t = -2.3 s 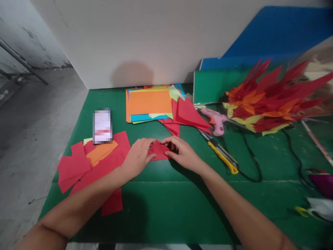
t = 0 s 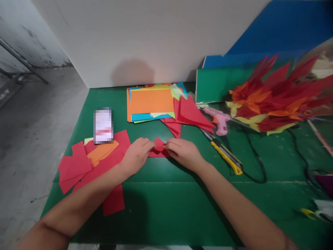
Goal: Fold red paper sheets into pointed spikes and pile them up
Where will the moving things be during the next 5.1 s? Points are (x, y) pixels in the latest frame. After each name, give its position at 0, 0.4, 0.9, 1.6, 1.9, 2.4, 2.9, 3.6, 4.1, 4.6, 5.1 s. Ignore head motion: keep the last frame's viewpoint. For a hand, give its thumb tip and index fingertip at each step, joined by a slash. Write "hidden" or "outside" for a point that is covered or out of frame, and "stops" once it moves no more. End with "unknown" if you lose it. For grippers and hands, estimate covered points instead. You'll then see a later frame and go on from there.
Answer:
left hand: (152, 147)/(154, 151) (153, 149)/(155, 151) (152, 148)/(154, 150) (149, 152)/(151, 153) (153, 162)/(159, 153) (149, 164)/(156, 154) (151, 164)/(159, 155) (153, 165)/(158, 157) (150, 164)/(157, 158) (156, 145)/(158, 148) (148, 152)/(151, 154)
right hand: (167, 148)/(164, 151) (167, 151)/(162, 151) (167, 150)/(162, 150) (166, 151)/(164, 151) (168, 151)/(161, 152) (170, 150)/(162, 151) (172, 148)/(164, 150) (162, 152)/(150, 147) (168, 152)/(158, 149) (166, 154)/(159, 151) (169, 152)/(167, 151)

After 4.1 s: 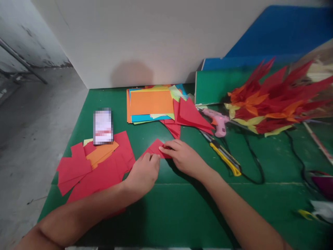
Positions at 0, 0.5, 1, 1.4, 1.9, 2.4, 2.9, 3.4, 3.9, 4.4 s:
folded red paper spike: (157, 148) (159, 152) (160, 150) (160, 154) (176, 135) (178, 130) (174, 129) (172, 128) stops
creased red paper sheet: (193, 115) (193, 115) (193, 115) (193, 115) (193, 115) (192, 113) (184, 115) (166, 134) (156, 148) (159, 149)
left hand: (150, 165)/(157, 159) (155, 146)/(158, 149) (147, 154)/(151, 155) (177, 141)/(184, 139) (178, 125)/(185, 126) (176, 138)/(180, 138) (173, 146)/(180, 134) (160, 128)/(153, 116) (150, 136)/(149, 134) (154, 142)/(150, 134)
right hand: (168, 153)/(158, 150) (165, 155)/(159, 152) (169, 154)/(167, 153) (166, 158)/(167, 152) (175, 141)/(180, 137) (183, 133)/(188, 131) (189, 130)/(188, 118) (191, 139)/(183, 129) (174, 152)/(161, 144) (171, 159)/(162, 149)

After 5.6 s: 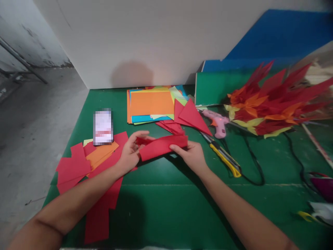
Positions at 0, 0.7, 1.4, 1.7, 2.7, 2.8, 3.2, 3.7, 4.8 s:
creased red paper sheet: (162, 147) (161, 146) (166, 152) (166, 151) (166, 160) (166, 160) (158, 149) (157, 152) (156, 152)
right hand: (169, 145)/(169, 145) (175, 154)/(169, 133) (164, 151)/(162, 147) (163, 150)/(161, 147) (170, 142)/(167, 140) (169, 143)/(166, 140) (165, 149)/(162, 138) (157, 157)/(150, 154) (157, 158)/(149, 154)

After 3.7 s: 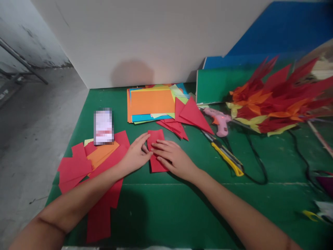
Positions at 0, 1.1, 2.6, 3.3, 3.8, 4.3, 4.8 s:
left hand: (150, 151)/(151, 135) (151, 151)/(155, 145) (155, 158)/(153, 147) (155, 157)/(153, 146) (157, 157)/(152, 141) (146, 143)/(143, 126) (153, 159)/(162, 152)
right hand: (158, 157)/(151, 154) (158, 157)/(150, 153) (174, 169)/(174, 177) (168, 141)/(164, 133) (159, 149)/(164, 131) (161, 146)/(162, 130) (170, 144)/(169, 125)

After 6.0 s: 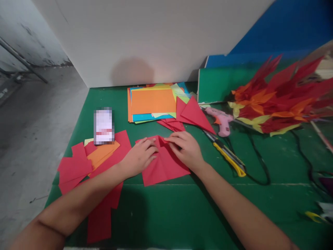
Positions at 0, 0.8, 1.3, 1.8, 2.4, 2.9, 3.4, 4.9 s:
creased red paper sheet: (162, 160) (163, 156) (164, 147) (149, 146) (153, 152) (155, 150) (155, 157) (153, 149)
left hand: (157, 155)/(159, 153) (156, 151)/(149, 132) (149, 140)/(137, 121) (141, 135)/(154, 138) (155, 145)/(154, 140) (157, 150)/(156, 139) (155, 150)/(160, 142) (156, 150)/(158, 141)
right hand: (169, 141)/(163, 141) (174, 136)/(170, 135) (181, 131)/(189, 127) (165, 151)/(157, 152) (161, 150)/(166, 153) (163, 147)/(170, 155) (162, 149)/(173, 158) (163, 148)/(156, 150)

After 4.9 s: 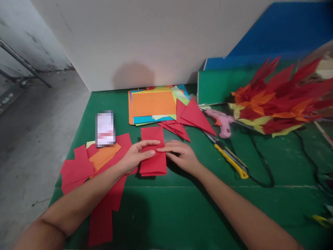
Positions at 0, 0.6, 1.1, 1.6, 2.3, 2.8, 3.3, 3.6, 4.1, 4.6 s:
creased red paper sheet: (153, 151) (155, 149) (159, 159) (155, 159) (156, 154) (155, 154) (155, 155) (156, 154) (154, 156) (158, 160)
left hand: (156, 151)/(158, 143) (146, 145)/(155, 142) (158, 151)/(160, 147) (156, 149)/(156, 149) (152, 146)/(150, 145) (152, 147)/(148, 140) (152, 147)/(148, 144) (153, 147)/(149, 145) (151, 145)/(145, 148) (151, 151)/(153, 152)
right hand: (164, 150)/(156, 152) (166, 148)/(170, 155) (167, 149)/(170, 155) (163, 152)/(168, 152) (164, 148)/(167, 149) (164, 149)/(166, 149) (165, 148)/(168, 151) (165, 147)/(168, 150) (164, 147)/(167, 152) (162, 148)/(165, 154)

